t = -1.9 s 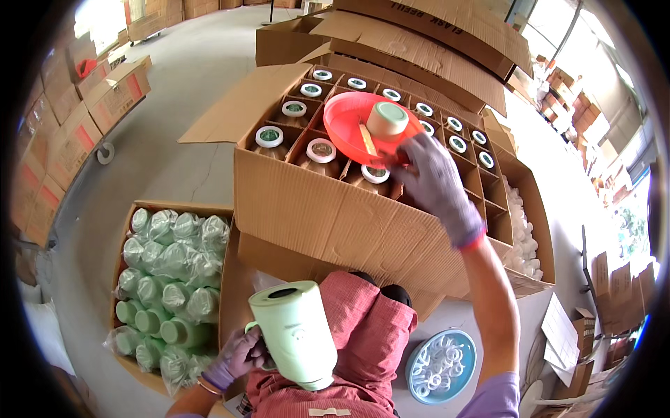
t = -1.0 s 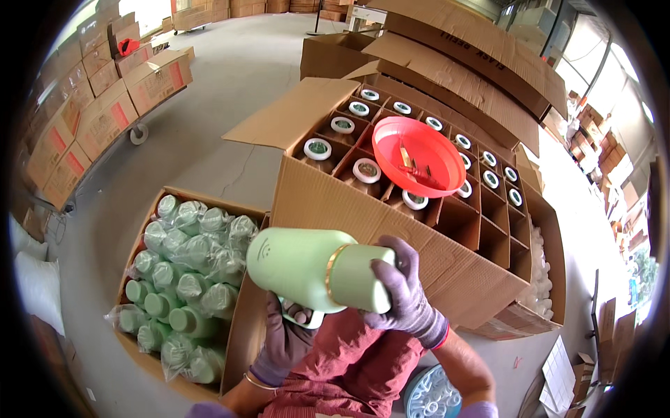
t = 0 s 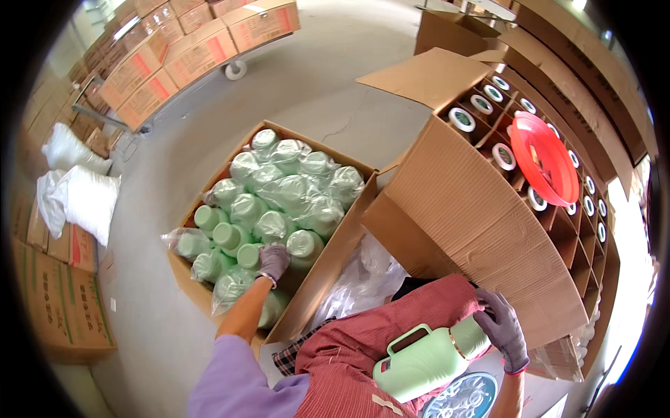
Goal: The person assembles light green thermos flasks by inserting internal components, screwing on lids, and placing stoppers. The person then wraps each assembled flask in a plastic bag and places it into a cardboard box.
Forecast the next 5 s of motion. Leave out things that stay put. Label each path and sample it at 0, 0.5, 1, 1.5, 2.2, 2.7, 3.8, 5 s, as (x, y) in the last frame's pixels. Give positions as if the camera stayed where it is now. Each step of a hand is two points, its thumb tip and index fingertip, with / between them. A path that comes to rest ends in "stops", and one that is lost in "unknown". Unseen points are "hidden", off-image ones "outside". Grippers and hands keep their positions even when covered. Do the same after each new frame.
light green thermos flask: (424, 364) (421, 364) (421, 364) (421, 366) (409, 362) (367, 339) (283, 273) (283, 273)
light green cup lid: (470, 335) (465, 336) (465, 336) (465, 336) (463, 333) (339, 290) hidden hidden
clear plastic bag: (293, 251) (488, 211) (566, 263) (494, 337) (425, 354) (356, 327) (281, 272) (281, 272)
light green thermos flask: (256, 260) (256, 260) (256, 260) (256, 260) (256, 260) (256, 260) (261, 258) (435, 370)
light green cup lid: (249, 256) (249, 256) (249, 256) (249, 256) (249, 256) (249, 256) (256, 252) (416, 380)
left hand: (288, 251)/(278, 243) (469, 176)/(492, 177) (497, 279)/(505, 271) (423, 332)/(435, 324) (342, 365)/(354, 364) (327, 341)/(336, 333) (258, 261)/(253, 239) (428, 297)/(436, 309)
right hand: (476, 316)/(479, 294) (480, 231)/(464, 237) (503, 299)/(538, 277) (436, 385)/(444, 384) (389, 408)/(391, 400) (405, 387)/(401, 380) (362, 328)/(361, 318) (382, 405)/(414, 361)

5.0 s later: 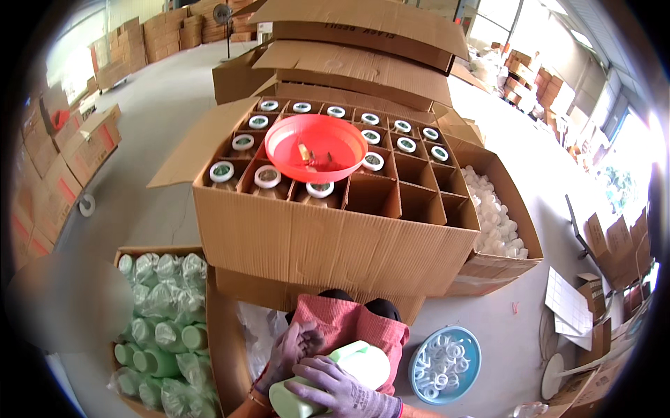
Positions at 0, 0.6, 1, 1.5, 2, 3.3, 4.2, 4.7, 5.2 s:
light green thermos flask: (345, 374) (332, 371) (334, 367) (339, 355) (332, 352) (314, 317) (299, 299) (287, 292) (307, 303)
light green cup lid: (293, 398) (335, 340) (334, 337) (343, 127) (454, 177) stops
red plastic basin: (315, 148) (315, 148) (315, 148) (315, 148) (401, 165) (446, 193) stops
knife with pale yellow handle: (305, 153) (305, 153) (305, 153) (305, 153) (305, 153) (417, 291) hidden hidden hidden
left hand: (291, 323)/(312, 326) (320, 294)/(346, 312) (312, 293)/(345, 314) (322, 322)/(344, 322) (324, 341)/(333, 322) (323, 344)/(319, 307) (300, 327)/(307, 298) (295, 327)/(307, 299) (321, 326)/(325, 294)
right hand: outside/(290, 384) (334, 354)/(348, 312) (348, 352)/(349, 310) (340, 137)/(352, 107) (445, 170)/(441, 151) (417, 273)/(413, 264) (354, 345)/(351, 339) (346, 336)/(338, 327) (371, 335)/(367, 325)

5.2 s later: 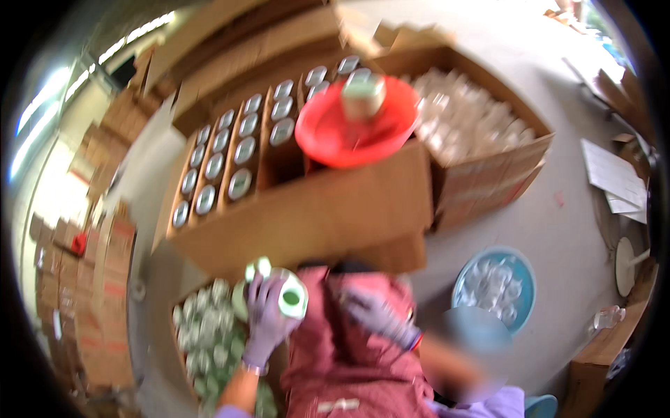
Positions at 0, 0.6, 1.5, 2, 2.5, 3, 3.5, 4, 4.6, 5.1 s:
light green thermos flask: (274, 295) (249, 304) (254, 310) (260, 310) (256, 307) (233, 293) (296, 348) (308, 348) stops
knife with pale yellow handle: hidden hidden (340, 366) (274, 379) (300, 382) (326, 128) (358, 128) stops
green base cap with black center: hidden hidden hidden hidden hidden (263, 263) (303, 320) (318, 320) (320, 318) (265, 268)
left hand: (301, 310)/(285, 281) (302, 320)/(287, 289) (300, 331)/(280, 317) (302, 335)/(267, 322) (285, 329)/(253, 315) (198, 332)/(204, 309) (288, 315)/(297, 301) (288, 314)/(301, 301) (266, 315)/(287, 300) (247, 293)/(279, 270)
right hand: (346, 306)/(339, 296) (325, 307)/(324, 300) (301, 346)/(308, 360) (268, 367)/(251, 375) (278, 351)/(273, 361) (290, 130)/(294, 112) (306, 352)/(298, 335) (342, 348)/(338, 317) (373, 308)/(376, 278) (288, 307)/(273, 267)

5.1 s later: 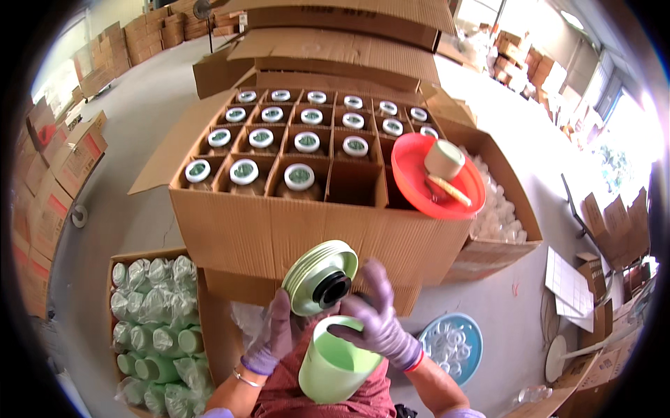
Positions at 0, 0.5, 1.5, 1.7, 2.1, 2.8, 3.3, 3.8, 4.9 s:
light green thermos flask: (337, 366) (333, 357) (330, 371) (330, 371) (330, 371) (268, 371) (274, 358) (330, 366) (335, 373)
green base cap with black center: (320, 278) (346, 186) (352, 189) (353, 190) (353, 190) (353, 190) (353, 190) (353, 190) (358, 305)
silver glass liner: (355, 147) (355, 147) (311, 205) (308, 270) (316, 319) (289, 372) (289, 355) (332, 347) (334, 357)
left hand: (304, 301)/(326, 283) (345, 327)/(353, 306) (244, 237)/(282, 221) (242, 258)/(270, 238) (309, 318)/(312, 276) (254, 384)/(243, 361) (270, 370)/(263, 349) (333, 355)/(318, 338) (355, 349)/(369, 307)
right hand: (334, 324)/(349, 283) (347, 190)/(359, 162) (358, 232)/(364, 167) (327, 323)/(345, 280) (375, 367)/(382, 338) (294, 401)/(292, 345) (295, 386)/(302, 319) (368, 367)/(369, 358) (347, 326)/(345, 289)

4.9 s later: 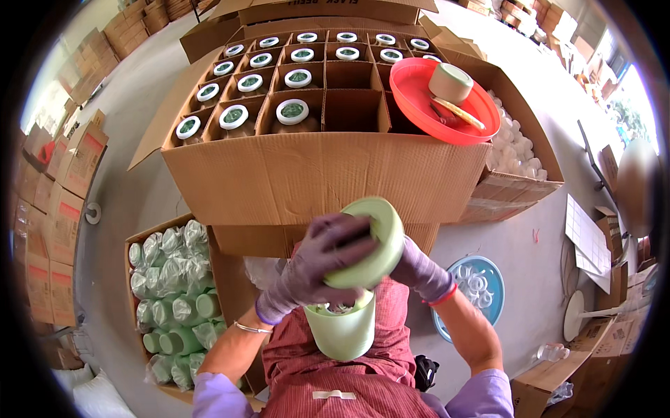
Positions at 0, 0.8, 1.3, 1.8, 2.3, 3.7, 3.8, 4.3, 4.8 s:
light green thermos flask: (341, 326) (341, 326) (350, 330) (379, 340) (384, 347) (364, 299) (365, 299) (358, 327) (360, 322)
green base cap with black center: (363, 243) (336, 264) (350, 303) (424, 327) (433, 338) (421, 289) (415, 285) (368, 288) (369, 290)
left hand: (364, 296)/(376, 245) (332, 310)/(343, 264) (353, 338)/(353, 294) (355, 307)/(357, 299) (367, 316)/(372, 316) (335, 270)/(339, 260) (332, 274)/(332, 263) (329, 316)/(331, 304) (326, 310)/(332, 305)
right hand: (356, 270)/(350, 227) (370, 231)/(367, 236) (336, 285)/(322, 268) (431, 334)/(440, 325) (424, 340)/(414, 306) (406, 339)/(400, 257) (405, 328)/(393, 254) (365, 308)/(353, 277) (453, 129)/(449, 119)

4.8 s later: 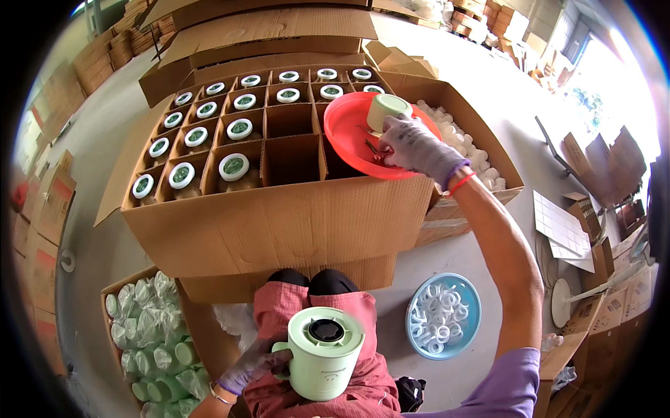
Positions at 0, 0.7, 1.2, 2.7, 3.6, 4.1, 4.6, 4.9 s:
light green thermos flask: (322, 362) (323, 372) (336, 375) (254, 307) (253, 324) (254, 314) (241, 301) (238, 305)
light green cup lid: (388, 112) (388, 112) (388, 112) (388, 112) (388, 112) (388, 112) (381, 94) (305, 287)
small red hand tool: (381, 155) (376, 363) (357, 347) (369, 153) stops
green base cap with black center: (326, 331) (337, 356) (354, 358) hidden hidden hidden hidden hidden
white plastic stopper: hidden hidden hidden hidden (314, 309) (319, 303) (302, 286) hidden
left hand: (289, 354)/(297, 347) (301, 371)/(310, 348) (325, 382)/(315, 350) (231, 343)/(251, 330) (236, 352)/(264, 338) (238, 348)/(254, 340) (225, 335)/(244, 319) (224, 328)/(244, 322)
right hand: (388, 160)/(384, 150) (370, 353)/(353, 352) (347, 358)/(361, 344) (435, 164)/(440, 162) (313, 326)/(326, 288) (339, 294)/(352, 250) (368, 107)/(390, 70) (322, 307)/(297, 261)

